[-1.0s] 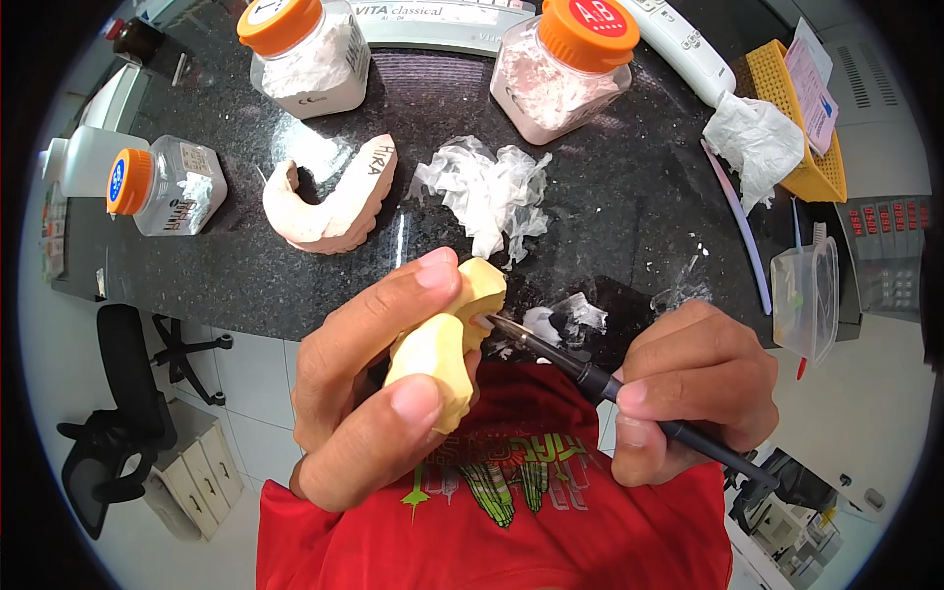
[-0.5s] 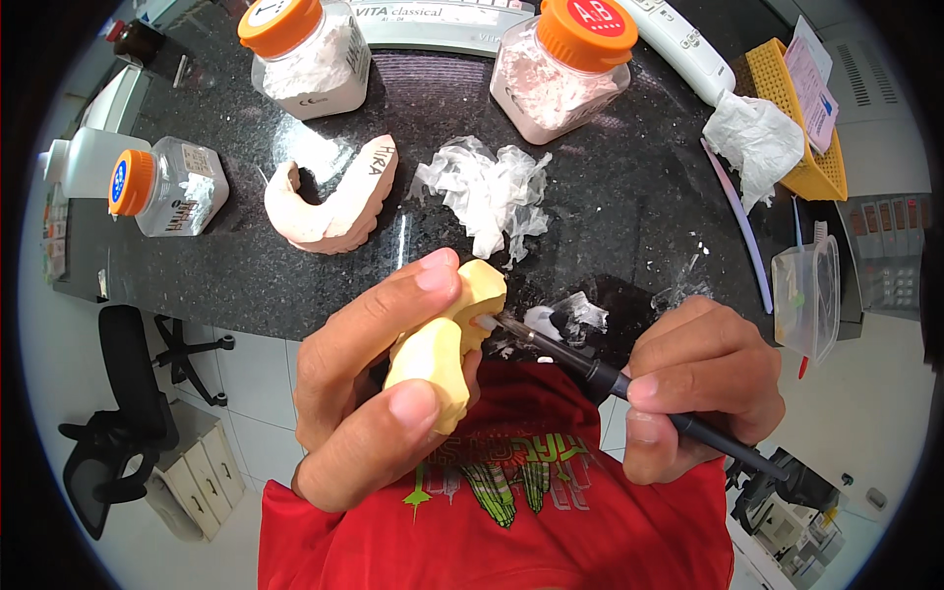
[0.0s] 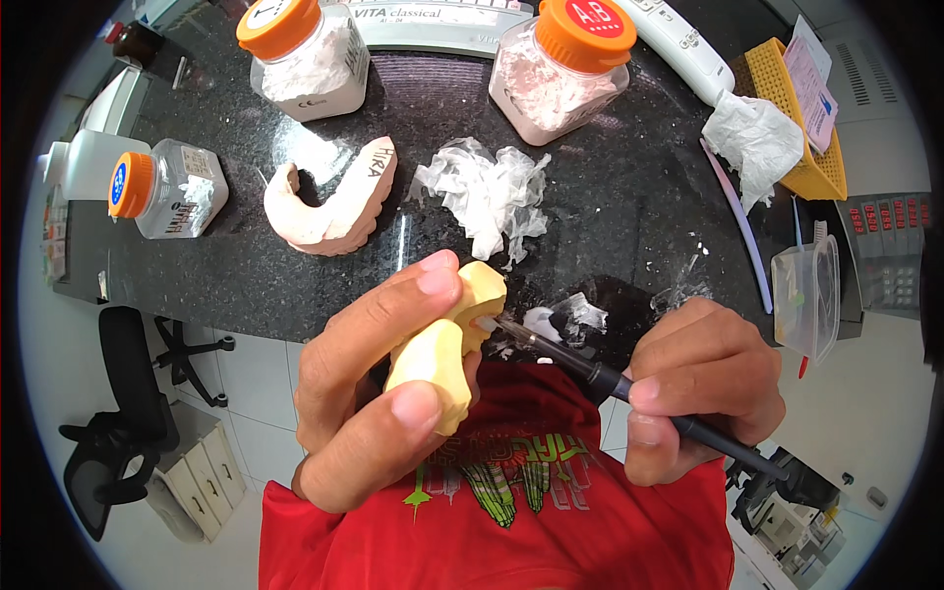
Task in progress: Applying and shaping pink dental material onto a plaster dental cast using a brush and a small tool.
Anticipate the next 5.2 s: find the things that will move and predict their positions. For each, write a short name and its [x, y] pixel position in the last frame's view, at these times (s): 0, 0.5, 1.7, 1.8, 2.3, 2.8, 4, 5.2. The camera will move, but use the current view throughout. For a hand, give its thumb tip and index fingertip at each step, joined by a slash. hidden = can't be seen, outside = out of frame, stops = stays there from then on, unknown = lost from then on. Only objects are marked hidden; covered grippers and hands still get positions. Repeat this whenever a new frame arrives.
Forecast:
yellow plaster dental cast: [445, 339] [449, 338] [459, 333] [459, 331] [460, 333] [456, 332] [428, 319] [429, 312]
black-handled brush: [637, 395] [636, 401] [635, 400] [638, 402] [639, 398] [644, 395] [661, 379] [675, 381]
left hand: [481, 338]/[413, 384] [487, 343]/[427, 381] [497, 354]/[419, 334] [497, 352]/[425, 336] [493, 351]/[421, 339] [496, 354]/[407, 334] [479, 403]/[325, 234] [490, 428]/[323, 202]
right hand: [623, 413]/[643, 392] [608, 401]/[632, 393] [610, 398]/[634, 387] [611, 402]/[633, 390] [608, 398]/[633, 387] [621, 397]/[645, 384] [648, 405]/[693, 365] [658, 384]/[672, 359]

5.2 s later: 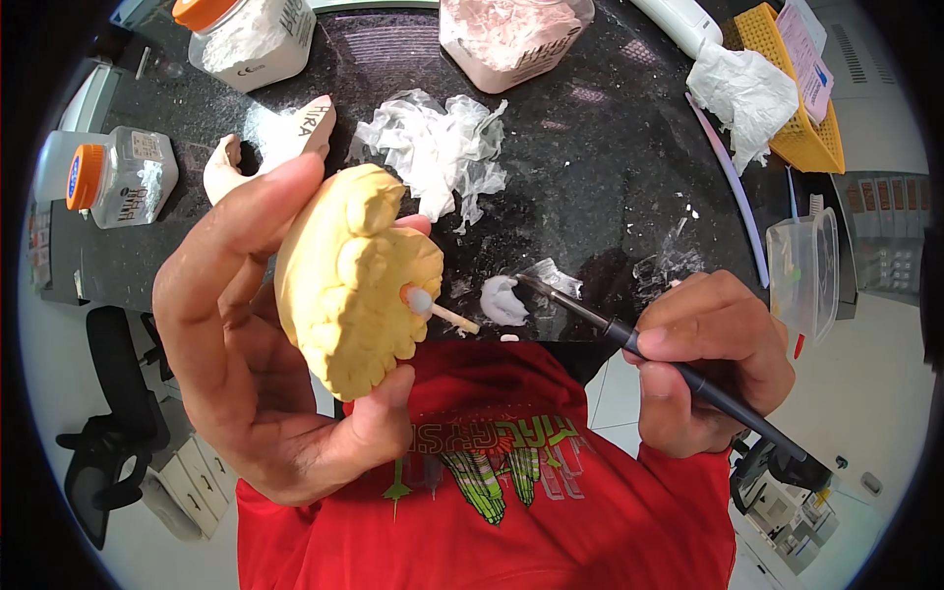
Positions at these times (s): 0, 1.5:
yellow plaster dental cast: [354, 280] [403, 288]
black-handled brush: [662, 361] [629, 385]
left hand: [432, 418]/[247, 168] [425, 385]/[324, 189]
right hand: [643, 364]/[658, 336] [605, 405]/[638, 380]

